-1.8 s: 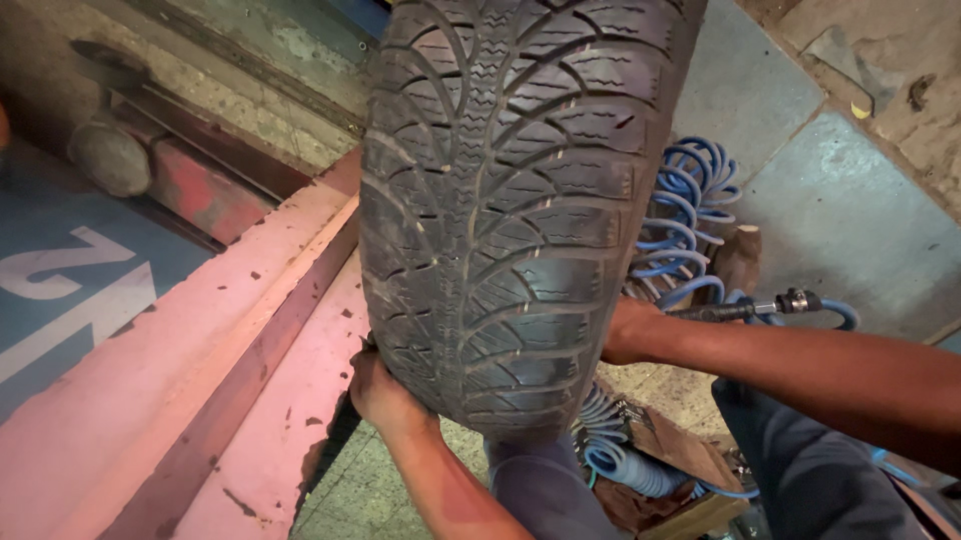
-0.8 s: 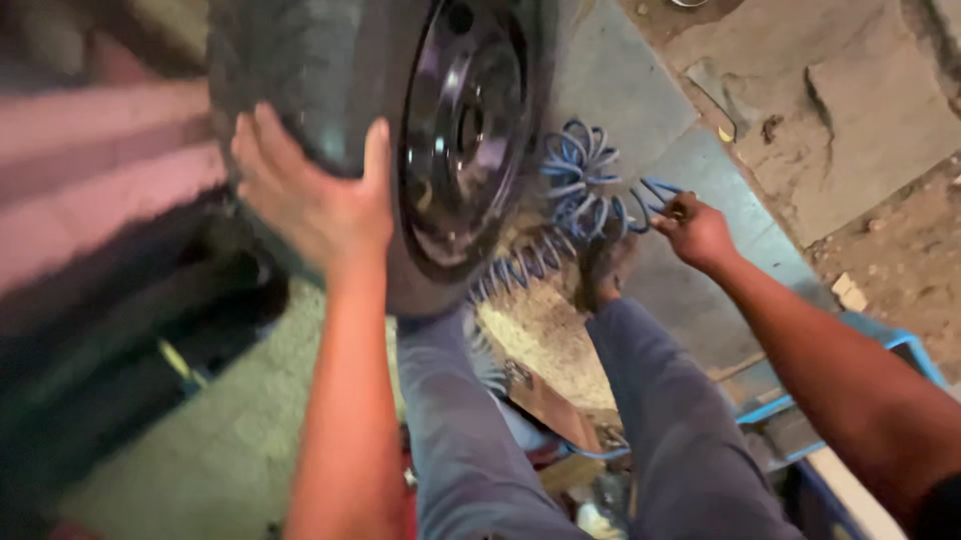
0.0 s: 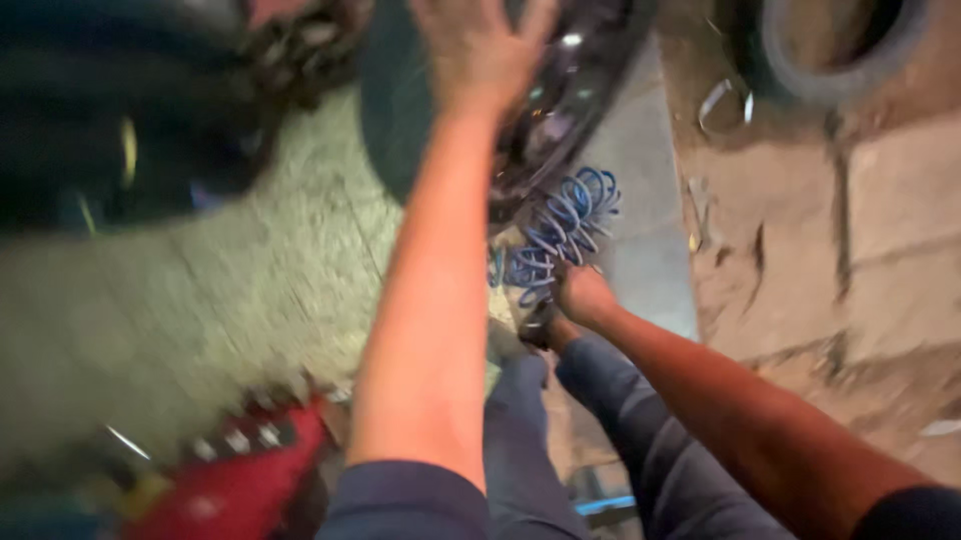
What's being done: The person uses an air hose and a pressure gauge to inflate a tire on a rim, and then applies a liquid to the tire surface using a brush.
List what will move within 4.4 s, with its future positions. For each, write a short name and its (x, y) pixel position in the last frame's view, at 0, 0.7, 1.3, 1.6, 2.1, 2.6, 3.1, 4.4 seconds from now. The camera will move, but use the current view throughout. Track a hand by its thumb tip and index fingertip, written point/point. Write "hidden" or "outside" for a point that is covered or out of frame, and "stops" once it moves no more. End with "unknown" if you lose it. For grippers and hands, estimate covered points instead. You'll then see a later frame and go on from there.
black tire on steel rim: (518, 90) (530, 242) (530, 242) (530, 242) (530, 242) (530, 242) (530, 242) (542, 113)
blue coiled air hose with nozzle: (553, 240) (433, 450) (426, 508) (429, 515) (464, 406) (459, 284) (456, 248) (486, 309)
red-handled pressure gauge: hidden outside outside outside outside (631, 292) (608, 211) (598, 172)
left hand: (545, 9)/outside outside outside outside outside (635, 352)/(619, 333) (654, 238)/(646, 221) (401, 180)/(394, 145)
right hand: (555, 284)/(560, 276) (570, 332)/(585, 322) (568, 376)/(599, 366) (566, 372)/(598, 368) (655, 299)/(644, 290) (676, 262)/(667, 255) (619, 184)/(613, 174) (540, 165)/(547, 175)

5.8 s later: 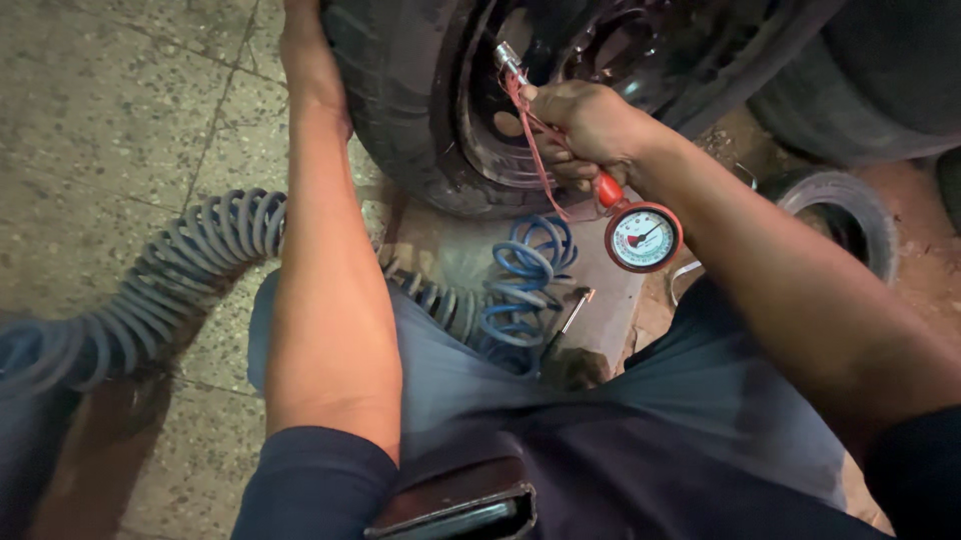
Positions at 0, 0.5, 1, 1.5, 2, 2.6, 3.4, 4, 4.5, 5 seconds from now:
black tire on steel rim: (563, 67) (576, 75) (535, 110) (545, 107) (562, 81) (587, 50) (573, 43) (574, 49) (577, 43) (580, 41)
blue coiled air hose with nozzle: (255, 225) (255, 225) (255, 225) (393, 289) (400, 273) (379, 293) (389, 266) (403, 262) stops
red-handled pressure gauge: (608, 192) (622, 220) (506, 173) (334, 177) (334, 180) (348, 166) (343, 171) stops
right hand: (525, 91)/(513, 136) (534, 106)/(539, 146) (588, 73)/(587, 125) (542, 332)/(546, 341) (687, 209)/(733, 185) (544, 163)/(560, 176) (537, 146)/(554, 155) (541, 139)/(555, 146) stops

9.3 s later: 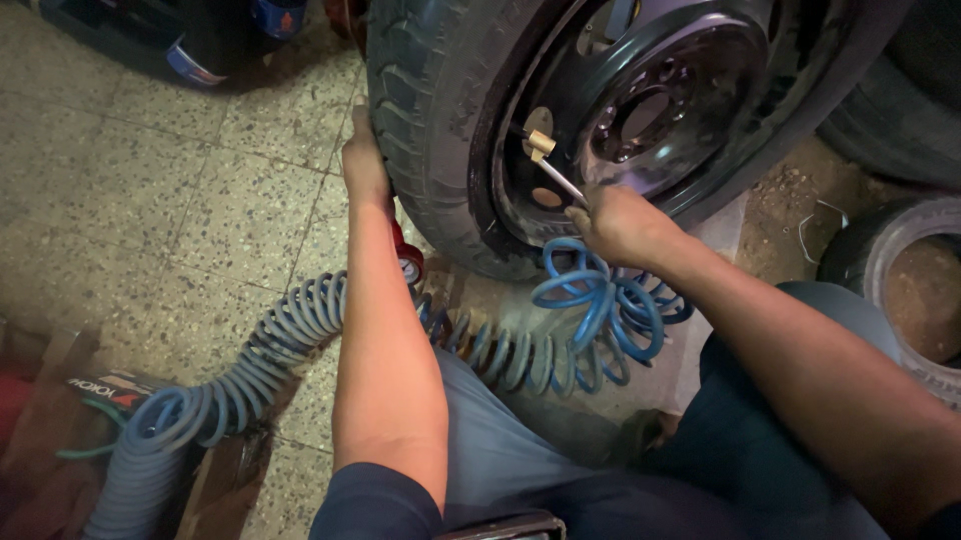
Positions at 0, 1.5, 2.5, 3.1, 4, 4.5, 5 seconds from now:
black tire on steel rim: (616, 116) (625, 116) (625, 116) (618, 111) (612, 116) (603, 125) (599, 127)
blue coiled air hose with nozzle: (456, 336) (423, 321) (453, 338) stops
red-handled pressure gauge: (404, 256) (391, 229) (645, 250) (646, 266) (657, 262) (657, 259) (653, 253)
left hand: (355, 103)/(395, 116) (289, 44)/(392, 105) (446, 73)/(472, 89) (356, 84)/(374, 72) (357, 87)/(395, 79) stops
right hand: (568, 214)/(586, 225) (588, 379)/(573, 354) (614, 213)/(608, 229) (599, 234)/(595, 231) (578, 204)/(601, 232) (576, 205)/(603, 230) (578, 200)/(581, 221)

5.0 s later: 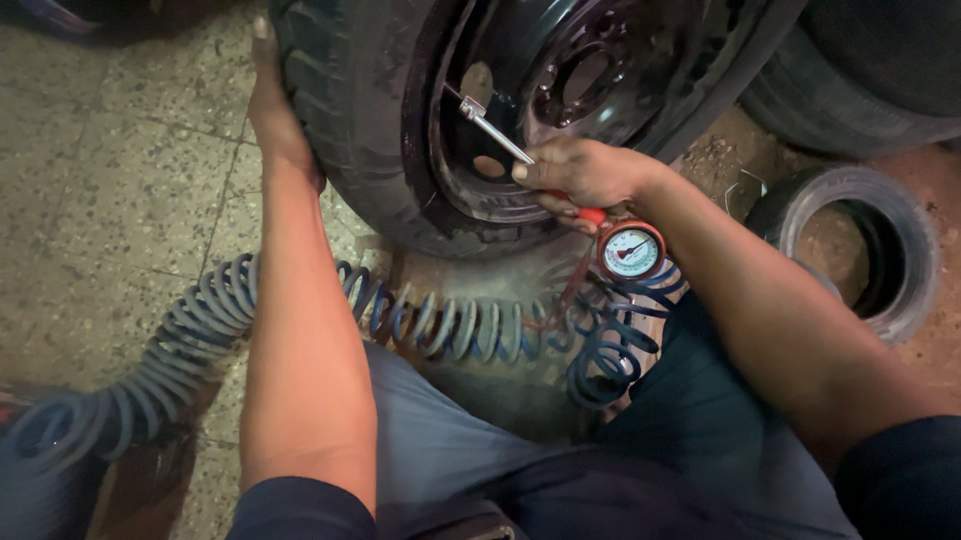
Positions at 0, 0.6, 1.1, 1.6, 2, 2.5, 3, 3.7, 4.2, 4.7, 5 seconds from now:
black tire on steel rim: (541, 90) (543, 88) (499, 133) (499, 133) (499, 133) (499, 133) (499, 133) (499, 133) (499, 133) hidden hidden
blue coiled air hose with nozzle: (390, 315) (390, 315) (390, 315) (368, 312) (344, 303) (354, 296) outside hidden outside stops
red-handled pressure gauge: (598, 222) (611, 235) (679, 203) (621, 238) (620, 249) (561, 312) hidden hidden hidden hidden hidden
left hand: (254, 35)/(303, 27) (261, 34)/(300, 30) (642, 240)/(602, 157) (638, 269)/(613, 240) (619, 291)/(603, 259) (605, 338)/(573, 308) unknown
right hand: (521, 167)/(524, 190) (533, 202)/(552, 210) (657, 128)/(669, 128) (647, 338)/(655, 341) (617, 347)/(624, 345) (618, 356)/(614, 342) unknown

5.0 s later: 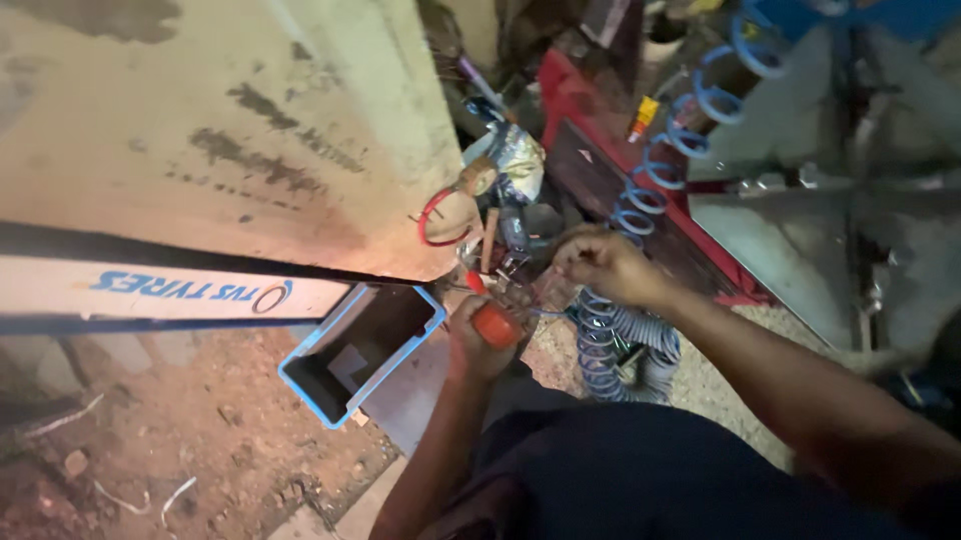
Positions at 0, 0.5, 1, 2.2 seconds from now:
red-handled pressure gauge: (488, 310) (445, 271) (442, 256) (425, 258)
small cream liquid cup: (664, 35) (664, 35) (664, 35) (592, 145)
left hand: (481, 293)/(497, 290) (430, 276)/(443, 269) (421, 260)/(425, 246) (437, 309)/(458, 316)
right hand: (561, 269)/(554, 265) (432, 218)/(424, 214) (514, 153)/(517, 149) (606, 168)/(603, 176)

